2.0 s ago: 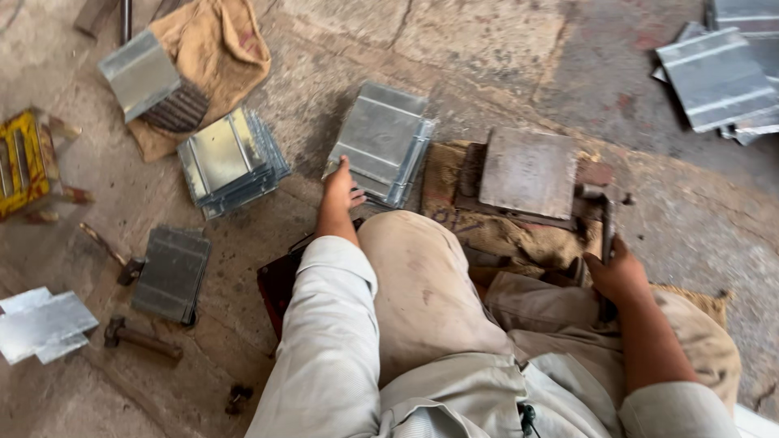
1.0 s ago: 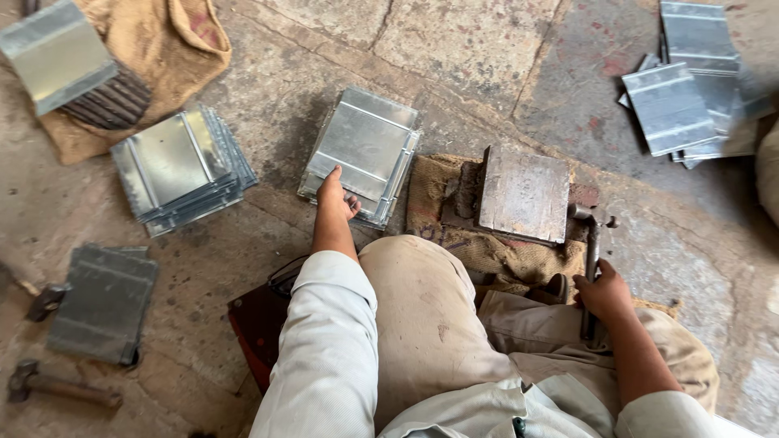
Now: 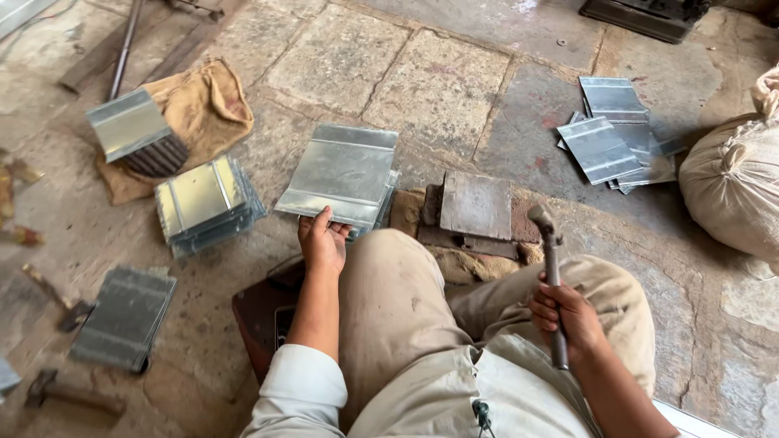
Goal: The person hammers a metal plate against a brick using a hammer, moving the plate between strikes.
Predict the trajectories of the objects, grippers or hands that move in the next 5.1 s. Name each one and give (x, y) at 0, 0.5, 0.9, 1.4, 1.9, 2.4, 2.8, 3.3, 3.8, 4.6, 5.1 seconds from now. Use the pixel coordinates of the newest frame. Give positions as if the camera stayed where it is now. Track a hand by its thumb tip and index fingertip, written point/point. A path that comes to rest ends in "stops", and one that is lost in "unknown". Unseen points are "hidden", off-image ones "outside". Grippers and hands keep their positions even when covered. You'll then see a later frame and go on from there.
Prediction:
ribbed square metal plate: (340, 176) (288, 187) (256, 179) (300, 141) (307, 127) (228, 131) (198, 115) (231, 109) (290, 123) (404, 190) (404, 184)
steel-handled hammer: (551, 275) (612, 271) (633, 275) (686, 293) (720, 321) (679, 315) (676, 316) (684, 319) (717, 335) (657, 321) (666, 325)
left hand: (327, 210)/(319, 198) (276, 231)/(264, 216) (245, 233)/(227, 216) (275, 199)/(257, 177) (278, 188)/(260, 162) (199, 208)/(173, 175) (173, 197)/(137, 159) (200, 197)/(171, 164) (262, 190)/(239, 164) (372, 232)/(365, 214) (372, 230)/(363, 212)
right hand: (546, 286)/(545, 282) (608, 297)/(601, 277) (627, 300)/(624, 288) (681, 314)/(673, 296) (712, 344)/(694, 311) (671, 336)/(659, 307) (669, 328)/(657, 303) (675, 331)/(666, 309) (707, 345)/(697, 325) (651, 329)/(641, 312) (659, 331)/(648, 316)

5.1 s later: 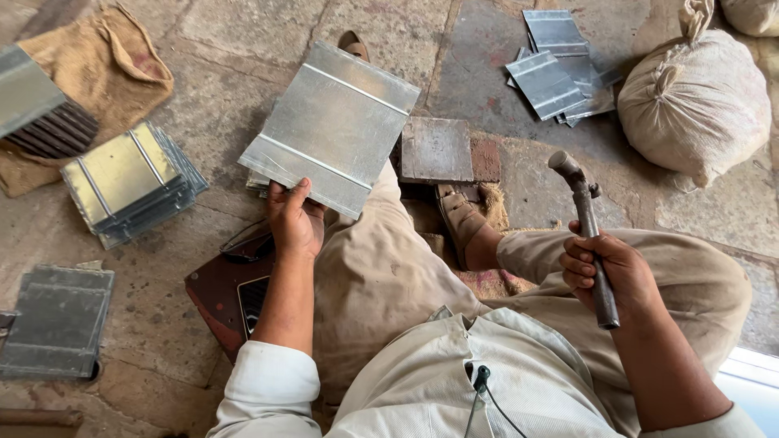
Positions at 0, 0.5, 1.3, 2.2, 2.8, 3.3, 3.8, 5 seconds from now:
ribbed square metal plate: (332, 128) (351, 126) (320, 118) (306, 131) (284, 109) (285, 96) (301, 100) (379, 189)
steel-handled hammer: (589, 231) (597, 247) (512, 258) (465, 237) (463, 241) (472, 248) (471, 256) (463, 205)
left hand: (306, 181)/(293, 164) (320, 176)/(310, 159) (286, 158)/(278, 139) (245, 148)/(249, 155) (166, 107)/(170, 96) (198, 98)/(206, 92) (200, 95)/(207, 87) (353, 192)/(330, 190)
right hand: (583, 237)/(574, 226) (592, 256)/(581, 240) (505, 265)/(503, 255) (457, 244)/(458, 245) (456, 246)/(461, 248) (464, 252)/(468, 254) (463, 258)/(469, 260) (465, 233)/(468, 213)

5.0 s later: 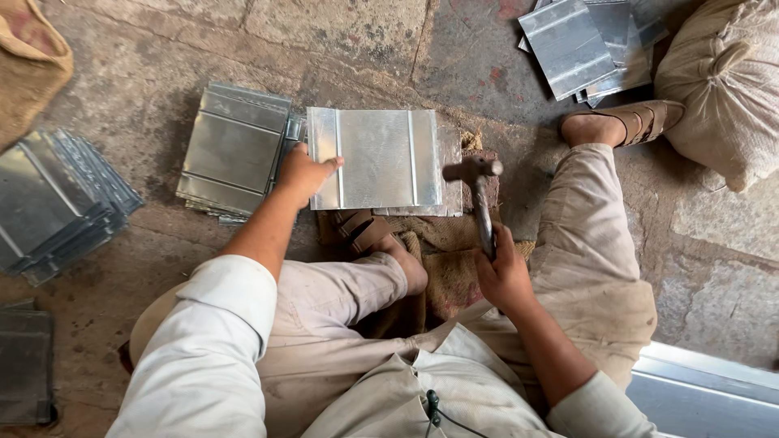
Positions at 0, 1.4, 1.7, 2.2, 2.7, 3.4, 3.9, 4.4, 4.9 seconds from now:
ribbed square metal plate: (374, 158) (385, 184) (385, 182) (384, 181) (383, 187) (386, 187) (385, 181) (383, 184) (388, 178)
steel-handled hammer: (482, 213) (662, 272) (546, 140) (462, 187) (717, 280) (691, 293) (631, 192) (468, 187) (648, 275)
left hand: (340, 162)/(309, 154) (357, 179)/(321, 138) (354, 178)/(320, 137) (352, 177)/(319, 137) (351, 179)/(317, 140) (355, 180)/(322, 141) (355, 176)/(321, 136) (352, 174)/(314, 135) (357, 170)/(326, 145)
right hand: (479, 250)/(488, 226) (538, 219)/(527, 214) (542, 183)/(529, 192) (465, 214)/(469, 209) (631, 228)/(620, 211) (589, 234)/(570, 220) (642, 211)/(598, 202) (473, 217)/(477, 229) (564, 232)/(583, 212)

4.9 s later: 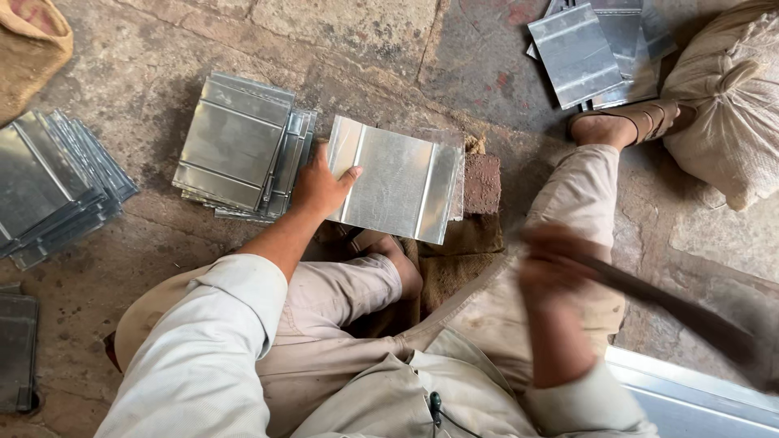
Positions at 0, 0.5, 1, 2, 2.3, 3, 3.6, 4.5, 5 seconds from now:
ribbed square metal plate: (391, 180) (390, 182) (387, 177) (388, 168) (389, 165) (387, 160) (389, 161) (381, 153) (386, 153)
steel-handled hammer: (651, 298) (728, 265) (500, 176) (707, 272) (460, 190) (481, 194) (686, 335) (442, 195) (690, 346)
left hand: (359, 171)/(329, 144) (352, 170)/(327, 154) (347, 166)/(321, 152) (348, 159)/(323, 147) (348, 160)/(325, 146) (350, 159)/(324, 143) (349, 157)/(323, 143) (346, 145)/(316, 140) (349, 143)/(321, 140)
right hand: (569, 248)/(589, 229) (722, 279)/(701, 252) (495, 220)/(496, 226) (771, 308)/(699, 249) (462, 221)/(456, 215) (454, 224)/(460, 227) (646, 295)/(604, 285) (462, 214)/(459, 221) (658, 303)/(615, 271)

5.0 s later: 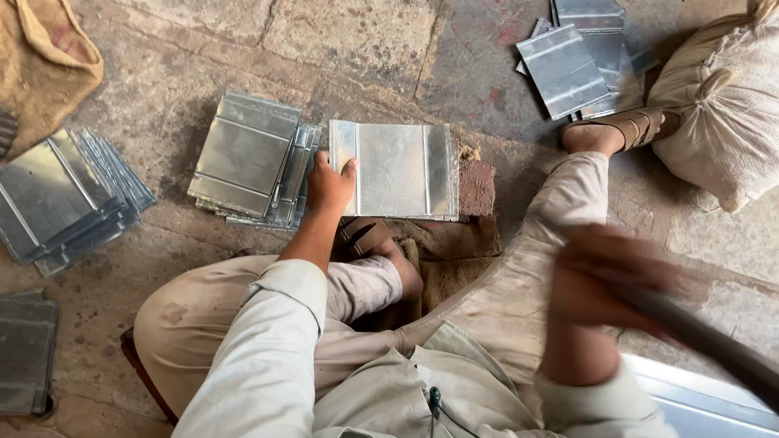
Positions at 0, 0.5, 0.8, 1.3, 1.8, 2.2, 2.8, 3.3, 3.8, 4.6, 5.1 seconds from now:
ribbed square metal plate: (391, 169) (389, 166) (393, 168) (393, 155) (389, 154) (393, 154) (391, 153) (389, 156) (390, 166) (387, 177) (380, 179)
steel-handled hammer: (688, 328) (650, 203) (553, 267) (765, 260) (511, 174) (613, 280) (646, 303) (596, 228) (455, 200) (478, 183) (454, 169)
left hand: (355, 161)/(330, 159) (353, 159)/(328, 158) (356, 159)/(329, 155) (355, 148)/(327, 145) (349, 146)/(322, 143) (350, 147)/(325, 144) (351, 145)/(327, 144) (348, 150)/(324, 147) (347, 157)/(323, 152) (346, 164)/(322, 159) (343, 165)/(317, 160)
right hand: (654, 289)/(610, 261) (665, 207)/(620, 203) (527, 259)/(511, 243) (768, 271)/(712, 228) (518, 208)/(505, 216) (544, 251)/(530, 237) (570, 260)/(538, 253) (578, 260)/(534, 248) (469, 223)/(470, 243) (483, 197)/(472, 208) (466, 179)/(464, 196)

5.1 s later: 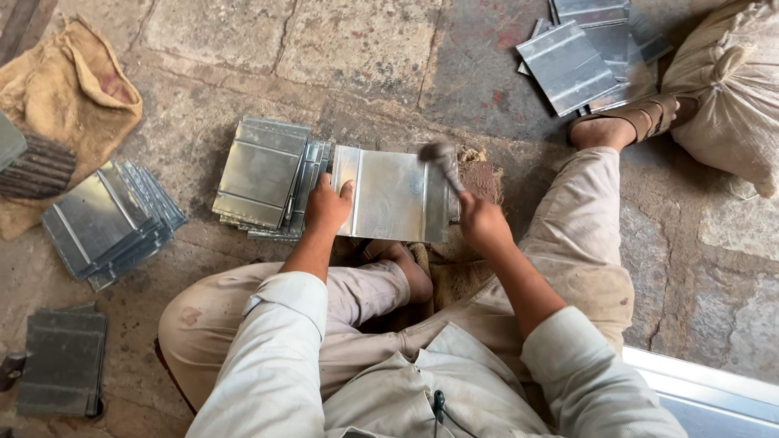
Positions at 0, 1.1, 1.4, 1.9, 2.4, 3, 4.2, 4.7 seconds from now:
ribbed square metal plate: (388, 195) (374, 198) (365, 198) (371, 193) stops
steel-handled hammer: (454, 180) (452, 172) (533, 150) (481, 167) (468, 175) (483, 204) (458, 216) (457, 216)
left hand: (352, 184)/(329, 180) (339, 184)/(320, 175) (328, 182)/(313, 172) (333, 183)/(315, 172) (336, 182)/(318, 171) (334, 182)/(319, 176) (328, 177)/(312, 172) (327, 177)/(312, 175)
right hand: (465, 188)/(467, 205) (462, 183)/(467, 206) (531, 182)/(513, 193) (483, 196)/(482, 214) (476, 203)/(479, 219) (481, 223)/(482, 236) (466, 229)/(472, 243) (466, 231)/(472, 245)

